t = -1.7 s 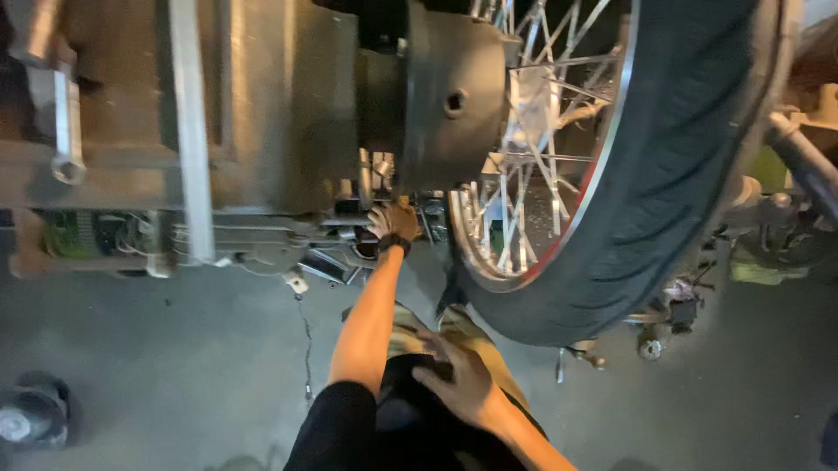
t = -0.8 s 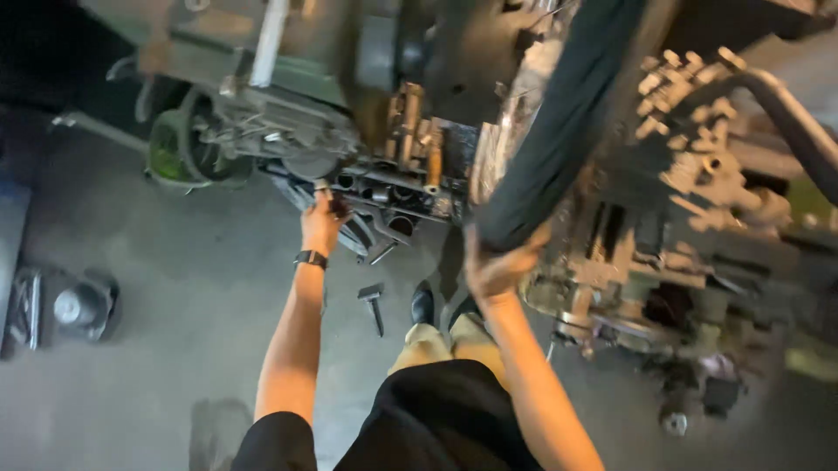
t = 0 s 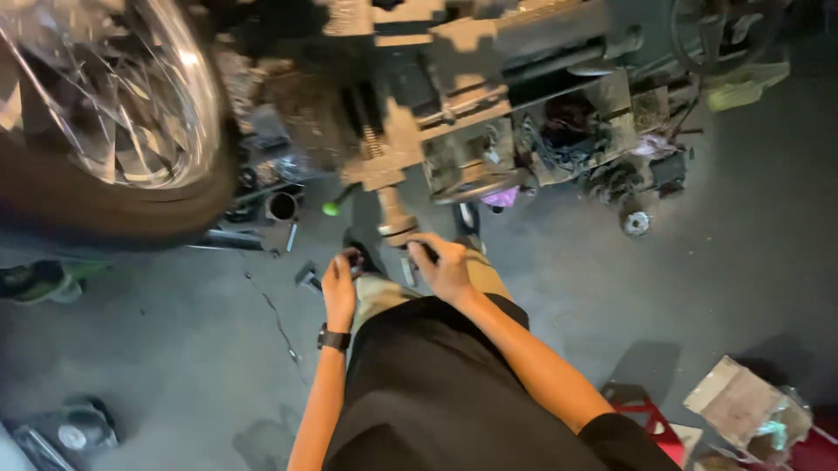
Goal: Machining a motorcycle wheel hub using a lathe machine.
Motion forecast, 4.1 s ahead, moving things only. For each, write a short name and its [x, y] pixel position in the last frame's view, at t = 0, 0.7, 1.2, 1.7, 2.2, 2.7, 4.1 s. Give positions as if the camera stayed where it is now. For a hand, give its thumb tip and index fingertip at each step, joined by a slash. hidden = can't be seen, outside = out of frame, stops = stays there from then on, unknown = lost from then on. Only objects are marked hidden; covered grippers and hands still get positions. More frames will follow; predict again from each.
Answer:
large carriage handwheel: [479, 188] [463, 203] [461, 198] [467, 201] [487, 211] [492, 208] [474, 195]
left hand: [337, 256]/[359, 255] [404, 247]/[368, 242] [401, 238]/[366, 233] [405, 241]/[367, 236] [404, 257]/[380, 253] [437, 268]/[409, 255] [406, 250]/[391, 260]
right hand: [412, 246]/[410, 240] [474, 229]/[474, 224] [463, 228]/[462, 229] [456, 232]/[461, 230] [469, 221]/[475, 224] [522, 219]/[527, 215] [505, 178]/[504, 186]

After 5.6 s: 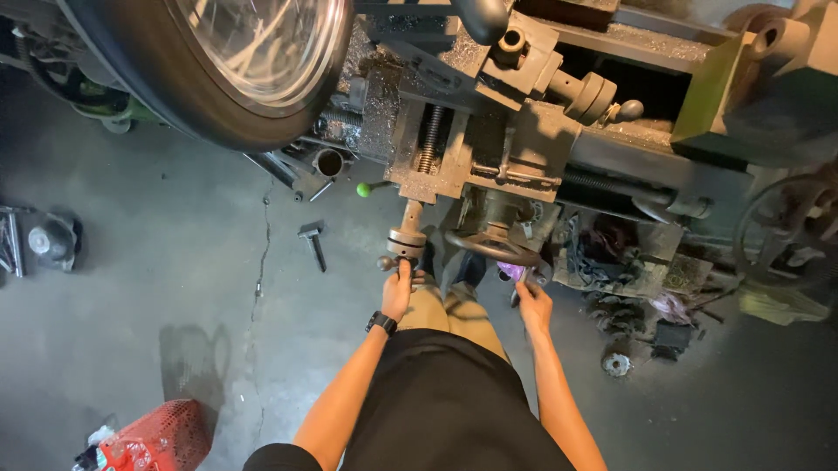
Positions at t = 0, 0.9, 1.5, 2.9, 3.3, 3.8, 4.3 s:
left hand: [406, 262]/[419, 272] [416, 261]/[400, 254] [375, 261]/[383, 259] [398, 263]/[384, 245] [398, 260]/[387, 244] [400, 287]/[395, 284] [380, 279]/[386, 282]
right hand: [519, 284]/[523, 282] [504, 237]/[546, 249] [529, 290]/[515, 293] [496, 255]/[528, 244] [496, 252]/[529, 243] [501, 249]/[532, 240] [515, 271]/[519, 265]

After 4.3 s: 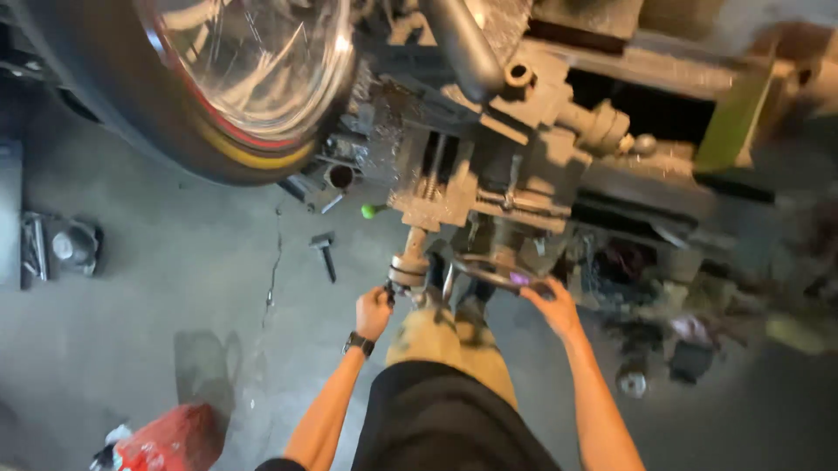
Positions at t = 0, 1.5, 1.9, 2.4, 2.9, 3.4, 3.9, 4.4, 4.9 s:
left hand: [385, 292]/[391, 295] [390, 258]/[416, 265] [398, 263]/[416, 267] [390, 315]/[387, 318] [406, 353]/[400, 351] [462, 321]/[464, 312] [430, 314]/[436, 308] [242, 131]/[253, 126] [287, 122]/[313, 133]
right hand: [524, 292]/[529, 285] [499, 282]/[524, 278] [496, 280]/[522, 279] [505, 290]/[530, 273] [437, 285]/[444, 291] [449, 297]/[459, 295] [470, 305]/[478, 319] [356, 279]/[356, 266] [316, 265]/[328, 259]

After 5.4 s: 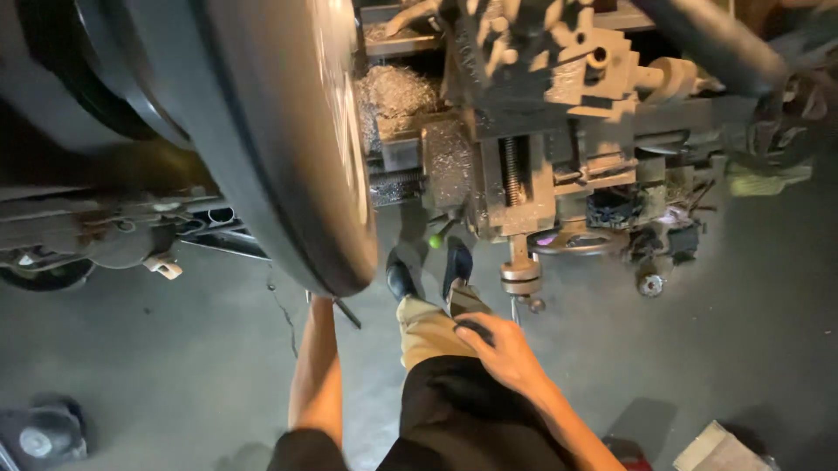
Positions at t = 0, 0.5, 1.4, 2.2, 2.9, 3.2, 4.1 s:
hollow brass cylinder: [387, 208] [461, 258] [602, 52] [563, 62] [487, 232] [476, 240] [455, 251]
left hand: [327, 248]/[332, 260] [483, 316]/[474, 295] [591, 287]/[586, 264] [577, 261]/[573, 246] [521, 273]/[516, 258] [491, 276]/[487, 260] unknown
right hand: [459, 333]/[459, 319] [483, 301]/[476, 293] [700, 101]/[734, 74] [667, 88]/[709, 63] [513, 271]/[515, 246] [501, 281]/[499, 257] [484, 290]/[486, 271]

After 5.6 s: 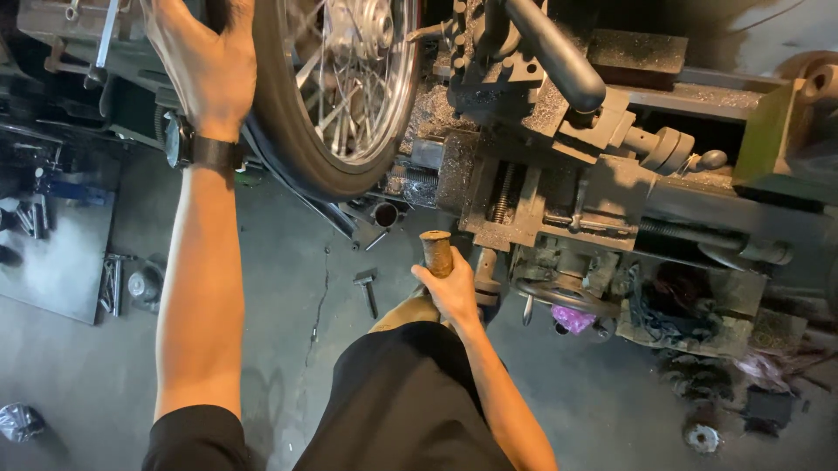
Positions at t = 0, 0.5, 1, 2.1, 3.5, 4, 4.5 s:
spoked motorcycle wheel with tire: hidden [314, 73] [334, 51] stops
hollow brass cylinder: [437, 253] [452, 230] [448, 224] [422, 281] [325, 115] outside outside
right hand: [415, 269]/[429, 259] [425, 262]/[437, 252] [418, 254]/[433, 247] [406, 269]/[422, 265] [350, 144]/[388, 117] outside outside

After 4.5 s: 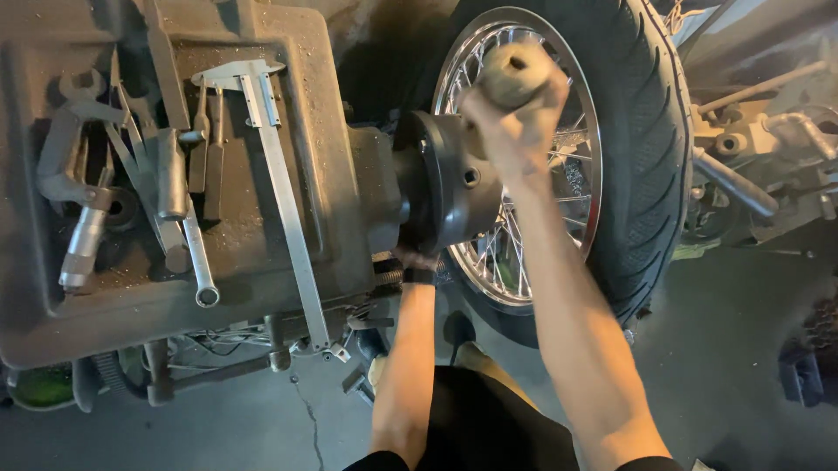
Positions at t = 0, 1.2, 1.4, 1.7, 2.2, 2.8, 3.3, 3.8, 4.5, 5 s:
spoked motorcycle wheel with tire: [557, 164] [557, 164] [557, 164] [617, 213] [670, 264] stops
cross-slide crank with round dial: [591, 331] [591, 331] [591, 331] [591, 331] [591, 331] [573, 323] [537, 330] [533, 325] [550, 325] [540, 333]
hollow brass cylinder: [515, 76] [407, 249] [435, 249] [535, 306] [535, 306] hidden hidden hidden hidden hidden
small metal switch lever: [339, 352] [339, 352] [339, 352] [339, 352] [339, 276] hidden hidden hidden hidden hidden
left hand: [390, 232]/[410, 213] [392, 245]/[367, 245] [396, 244]/[374, 243] [394, 291]/[387, 294] [320, 272]/[331, 271] [445, 324]/[454, 325] [528, 351]/[509, 345] [530, 346]/[510, 342] [553, 345]/[532, 342] [543, 356]/[524, 346]
right hand: [465, 96]/[513, 54] [513, 415]/[497, 387] [685, 351]/[684, 335] [651, 196]/[703, 149] [496, 310]/[501, 290] [560, 332]/[554, 324] [548, 327]/[545, 326] [506, 317]/[505, 316] [541, 329]/[531, 336] [559, 318]/[552, 324]

